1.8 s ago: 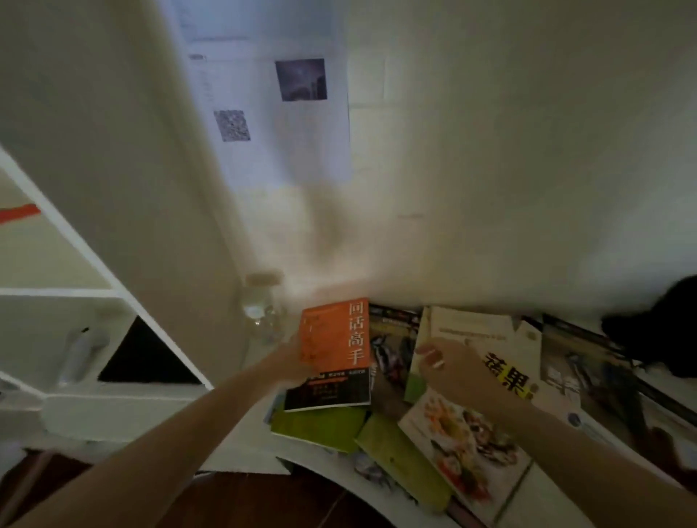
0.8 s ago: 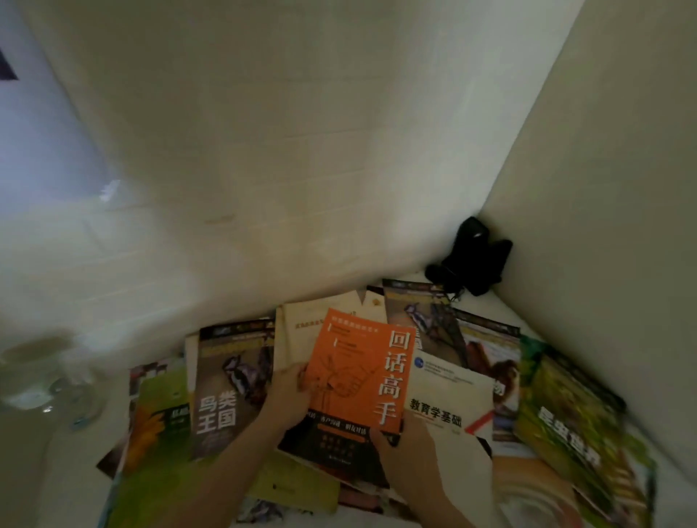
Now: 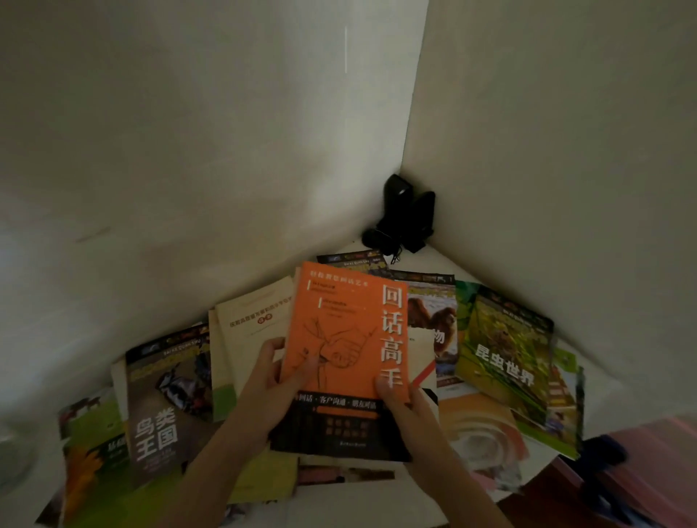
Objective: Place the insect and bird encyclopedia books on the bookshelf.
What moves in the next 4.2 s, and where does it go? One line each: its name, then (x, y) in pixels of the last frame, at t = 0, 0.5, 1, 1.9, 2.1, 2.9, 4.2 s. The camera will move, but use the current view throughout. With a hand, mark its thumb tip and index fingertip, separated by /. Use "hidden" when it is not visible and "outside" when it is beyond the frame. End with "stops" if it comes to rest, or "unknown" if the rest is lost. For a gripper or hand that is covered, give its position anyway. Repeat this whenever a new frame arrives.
orange and black paperback: (344, 359) (401, 393) (409, 379) (408, 328) (409, 329) (405, 341) hidden
green insect encyclopedia: (506, 354) (506, 354) (506, 354) (499, 354) (501, 356) (489, 294) (404, 348)
left hand: (317, 356)/(305, 346) (374, 389)/(357, 381) (401, 373)/(375, 359) (403, 321)/(387, 315) (403, 324)/(389, 316) (375, 313)/(383, 331) (380, 335)/(358, 309)
right hand: (372, 381)/(375, 377) (416, 407)/(432, 397) (429, 401)/(438, 381) (532, 369)/(533, 385) (525, 365)/(540, 384) (523, 308)/(508, 308) (457, 334)/(456, 334)

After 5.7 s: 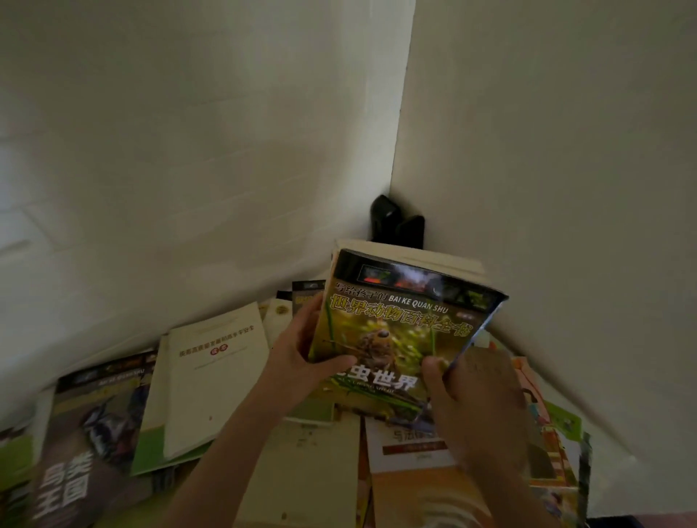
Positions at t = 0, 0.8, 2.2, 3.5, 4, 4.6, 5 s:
green insect encyclopedia: (397, 340) (383, 346) hidden hidden hidden hidden hidden
left hand: (353, 361)/(331, 295) (353, 364)/(332, 314) unknown
right hand: (423, 356)/(421, 342) (393, 372)/(421, 333) unknown

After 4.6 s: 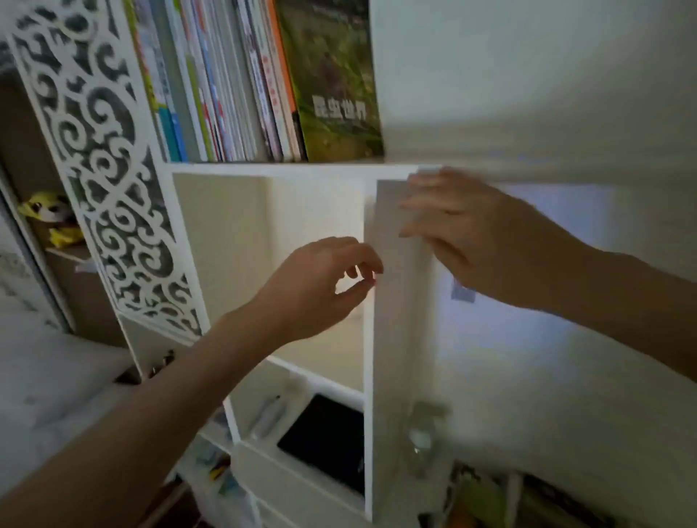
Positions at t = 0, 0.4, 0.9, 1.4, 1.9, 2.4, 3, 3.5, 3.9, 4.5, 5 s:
left hand: (368, 283)/(379, 274) outside outside (537, 506)/(529, 489) outside outside outside outside outside outside outside
right hand: (431, 233)/(406, 235) outside outside outside outside outside outside outside outside outside outside

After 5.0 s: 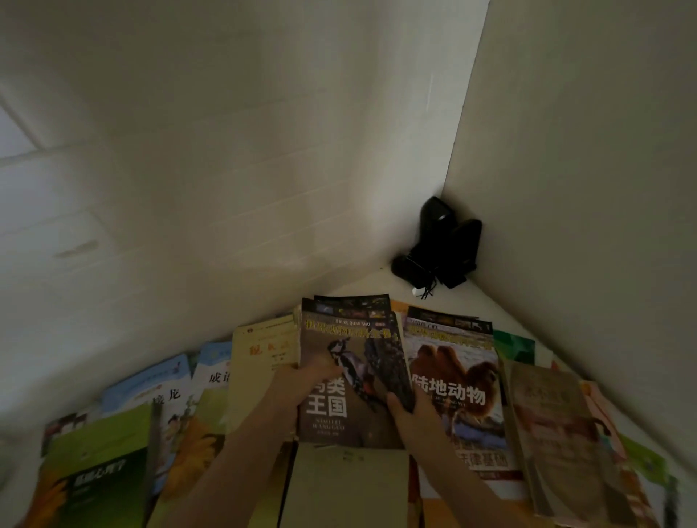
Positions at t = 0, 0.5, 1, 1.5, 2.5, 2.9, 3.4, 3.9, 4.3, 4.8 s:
brown bird encyclopedia: (351, 379) (353, 365) (358, 367) (254, 334) hidden hidden hidden hidden hidden hidden
left hand: (344, 371)/(332, 375) (332, 383)/(311, 339) (324, 385)/(299, 322) (190, 375)/(129, 300) unknown
right hand: (385, 391)/(397, 378) (375, 372)/(384, 342) (366, 378)/(393, 332) (266, 352)/(293, 292) unknown

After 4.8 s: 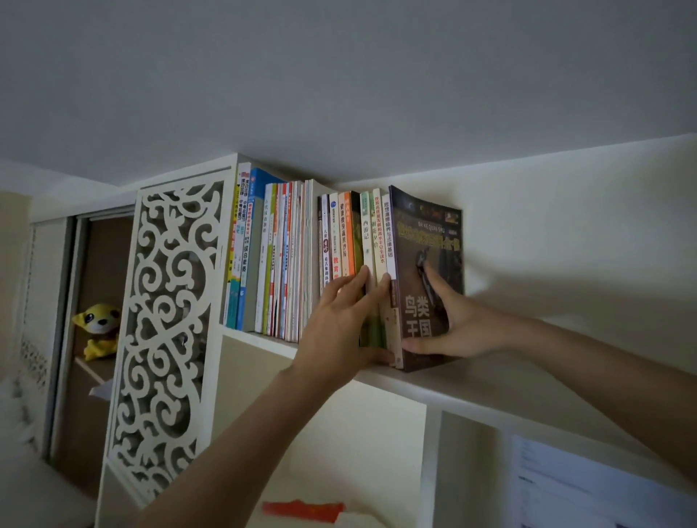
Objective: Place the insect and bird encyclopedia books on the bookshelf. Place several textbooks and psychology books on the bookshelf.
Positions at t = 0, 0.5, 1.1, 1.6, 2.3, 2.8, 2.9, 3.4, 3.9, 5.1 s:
left hand: (390, 347)/(386, 271) (388, 347)/(389, 279) outside outside outside unknown
right hand: (400, 346)/(421, 256) (405, 353)/(417, 280) outside unknown

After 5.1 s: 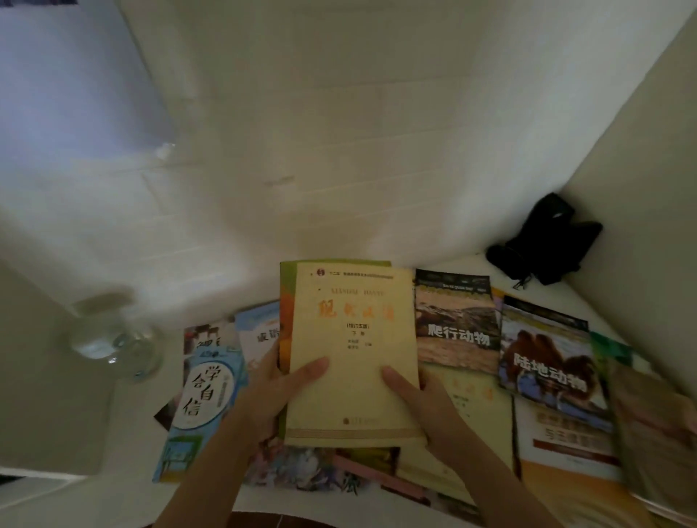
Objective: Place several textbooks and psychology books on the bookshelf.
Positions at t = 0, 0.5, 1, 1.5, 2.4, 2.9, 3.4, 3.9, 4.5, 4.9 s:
green psychology textbook with flower: (288, 310) (338, 324) (310, 312) (310, 312) hidden hidden (438, 339) (470, 332) outside hidden
pale yellow Modern Chinese textbook: (355, 354) (378, 384) (342, 372) (337, 371) (337, 371) (351, 440) (439, 350) (472, 343) hidden hidden
pale yellow Modern Chinese textbook: (470, 419) (470, 419) (470, 419) (465, 431) (344, 365) (358, 366) (448, 412) (480, 421) hidden hidden
left hand: (333, 364)/(317, 338) (372, 391)/(332, 360) (330, 373)/(312, 328) (441, 417)/(412, 389) (320, 361)/(291, 340) (346, 365)/(331, 355) (419, 421)/(392, 362) (441, 420)/(405, 352) unknown
right hand: (380, 370)/(380, 358) (388, 401)/(401, 374) (430, 396)/(430, 383) (496, 449)/(515, 421) (367, 378)/(385, 366) (375, 388)/(383, 380) (463, 433)/(487, 378) (480, 435)/(500, 393) outside/(91, 400) unknown

